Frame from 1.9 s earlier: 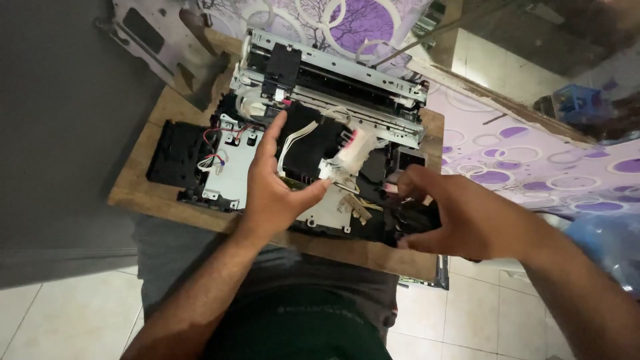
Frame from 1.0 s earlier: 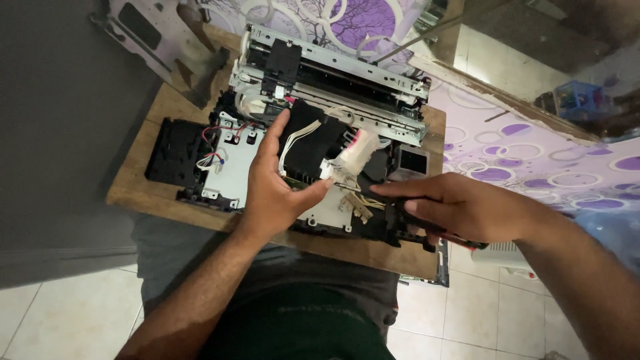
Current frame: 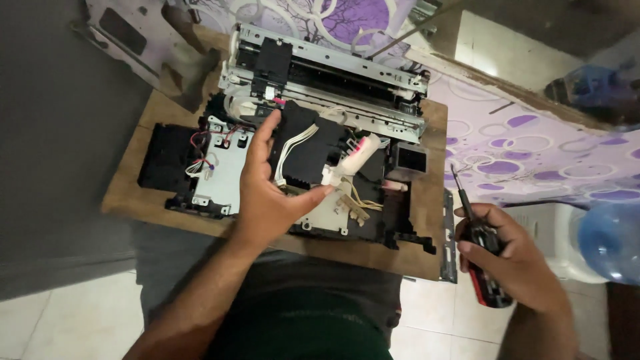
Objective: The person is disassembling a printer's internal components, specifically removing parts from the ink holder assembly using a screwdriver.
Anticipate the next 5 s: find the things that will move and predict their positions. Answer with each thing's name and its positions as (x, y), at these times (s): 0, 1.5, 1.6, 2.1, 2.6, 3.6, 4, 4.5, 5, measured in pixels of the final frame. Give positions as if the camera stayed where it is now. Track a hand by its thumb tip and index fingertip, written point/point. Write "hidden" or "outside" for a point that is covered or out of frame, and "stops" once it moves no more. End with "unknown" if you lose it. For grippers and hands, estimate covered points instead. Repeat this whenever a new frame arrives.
black ink holder assembly with white dampers: (316, 152) (336, 125) (336, 126) (339, 127) (362, 122) (359, 117) (364, 121) (355, 117) (348, 117)
black and red multi-bit screwdriver: (482, 252) (456, 223) (450, 225) (459, 220) (463, 219) (501, 230) (411, 191) (397, 196) (386, 203)
left hand: (328, 187)/(278, 115) (337, 156)/(291, 102) (338, 156)/(290, 103) (337, 158)/(300, 114) (356, 148)/(320, 109) (351, 152)/(318, 106) (354, 157)/(327, 110) (348, 149)/(317, 109) (353, 152)/(311, 98)
right hand: (460, 245)/(456, 219) (483, 210)/(468, 193) (466, 216)/(462, 201) (472, 217)/(478, 199) (476, 220)/(477, 199) (487, 239)/(498, 191) (389, 189)/(420, 154) (366, 202)/(401, 167) (355, 213)/(385, 174)

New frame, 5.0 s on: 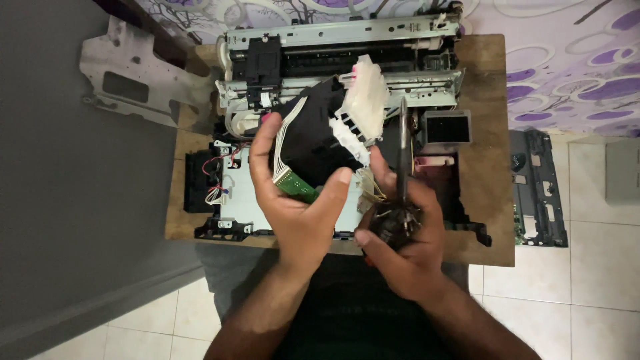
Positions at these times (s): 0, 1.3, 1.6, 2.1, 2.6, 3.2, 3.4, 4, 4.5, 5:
black ink holder assembly with white dampers: (326, 128) (318, 137) (321, 138) (320, 138) (324, 138) (325, 140) (326, 141) (326, 143) (317, 142) (317, 146)
black and red multi-bit screwdriver: (394, 218) (452, 224) (452, 217) (452, 215) (454, 202) (447, 203) (452, 205) (480, 199) (529, 196) (480, 197)
left hand: (341, 167)/(278, 119) (336, 171)/(273, 127) (338, 173)/(280, 129) (338, 174)/(281, 128) (341, 173)/(290, 131) (342, 178)/(291, 131) (344, 182)/(291, 135) (351, 179)/(297, 141) (307, 181)/(284, 141) (300, 181)/(283, 144)
right hand: (360, 234)/(386, 184) (453, 244)/(414, 195) (457, 234)/(414, 185) (462, 230)/(413, 183) (476, 232)/(420, 190) (448, 224)/(394, 186) (448, 219)/(397, 185) (467, 213)/(418, 174) (526, 188)/(519, 158) (463, 205)/(482, 158)

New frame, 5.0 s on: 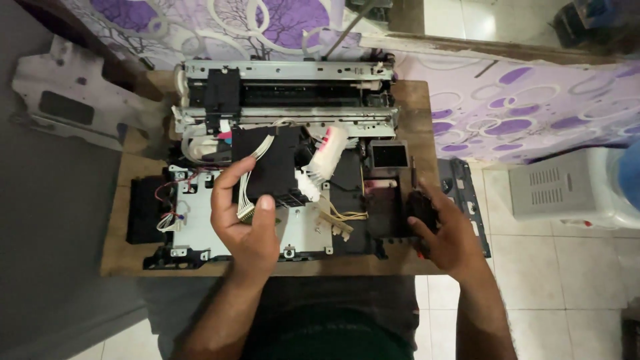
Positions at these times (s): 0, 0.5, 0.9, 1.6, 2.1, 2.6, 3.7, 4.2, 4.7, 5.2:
black ink holder assembly with white dampers: (281, 166) (276, 173) (274, 175) (263, 173) (257, 176) (262, 182) (269, 183) (271, 185) (275, 186) (283, 187)
left hand: (265, 199)/(248, 165) (253, 214)/(246, 175) (255, 214)/(243, 176) (236, 204)/(232, 168) (230, 207)/(223, 165) (236, 215)/(228, 169) (245, 213)/(236, 172) (248, 209)/(237, 174) (274, 213)/(251, 177) (296, 217)/(265, 190)
right hand: (408, 219)/(419, 179) (414, 206)/(436, 178) (433, 198)/(446, 178) (457, 196)/(462, 183) (309, 234)/(307, 229) (306, 241)/(306, 249) (300, 250)/(305, 247) (321, 235)/(332, 223) (314, 221)/(321, 210) (318, 205)/(324, 199)

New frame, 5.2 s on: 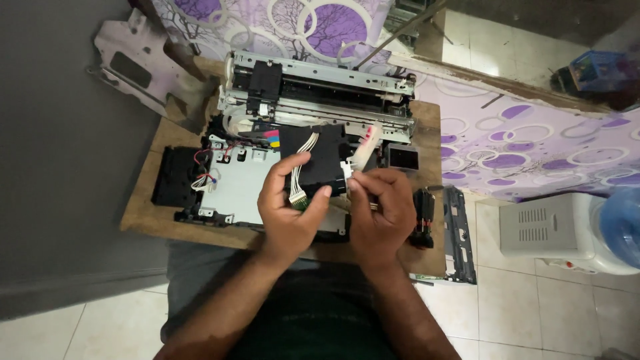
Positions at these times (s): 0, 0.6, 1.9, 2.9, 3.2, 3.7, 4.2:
black ink holder assembly with white dampers: (322, 158) (318, 158) (312, 160) (309, 162) (312, 163) (315, 161) (319, 164)
black and red multi-bit screwdriver: (424, 216) (424, 216) (424, 216) (424, 216) (427, 208) (486, 231) (421, 224)
left hand: (328, 187)/(307, 158) (327, 188)/(303, 162) (325, 188)/(292, 156) (332, 189)/(280, 151) (334, 192)/(279, 152) (338, 190)/(282, 150) (335, 192)/(290, 153)
right hand: (351, 177)/(357, 172) (349, 179)/(354, 172) (346, 192)/(343, 175) (446, 196)/(458, 182) (408, 200)/(429, 196) (504, 223)/(491, 178) (421, 234)/(388, 195)

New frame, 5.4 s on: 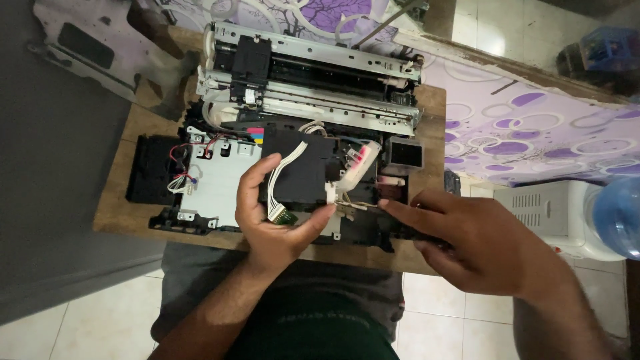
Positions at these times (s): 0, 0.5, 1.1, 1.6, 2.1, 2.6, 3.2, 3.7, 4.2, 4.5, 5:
black and red multi-bit screwdriver: (422, 232) (426, 228) (429, 217) (431, 208) (432, 209) (433, 215) (446, 211) (447, 212) (442, 212) (440, 205) (439, 206)
right hand: (422, 243)/(383, 199) (433, 238)/(395, 202) (424, 240)/(406, 178) (430, 231)/(418, 172) (432, 231)/(428, 184) (434, 237)/(437, 202) (440, 233)/(443, 199) (440, 236)/(450, 204) (435, 250)/(434, 187) (436, 225)/(427, 187) (434, 224)/(425, 188)

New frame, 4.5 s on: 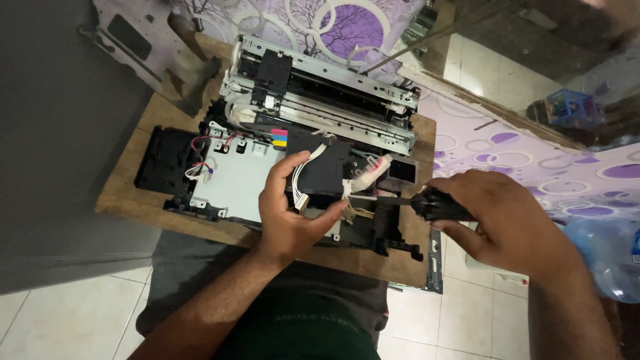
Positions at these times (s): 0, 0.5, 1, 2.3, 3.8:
right hand: (434, 224)/(427, 193) (431, 224)/(425, 193) (427, 239)/(429, 213) (439, 221)/(422, 197) (427, 229)/(421, 201)

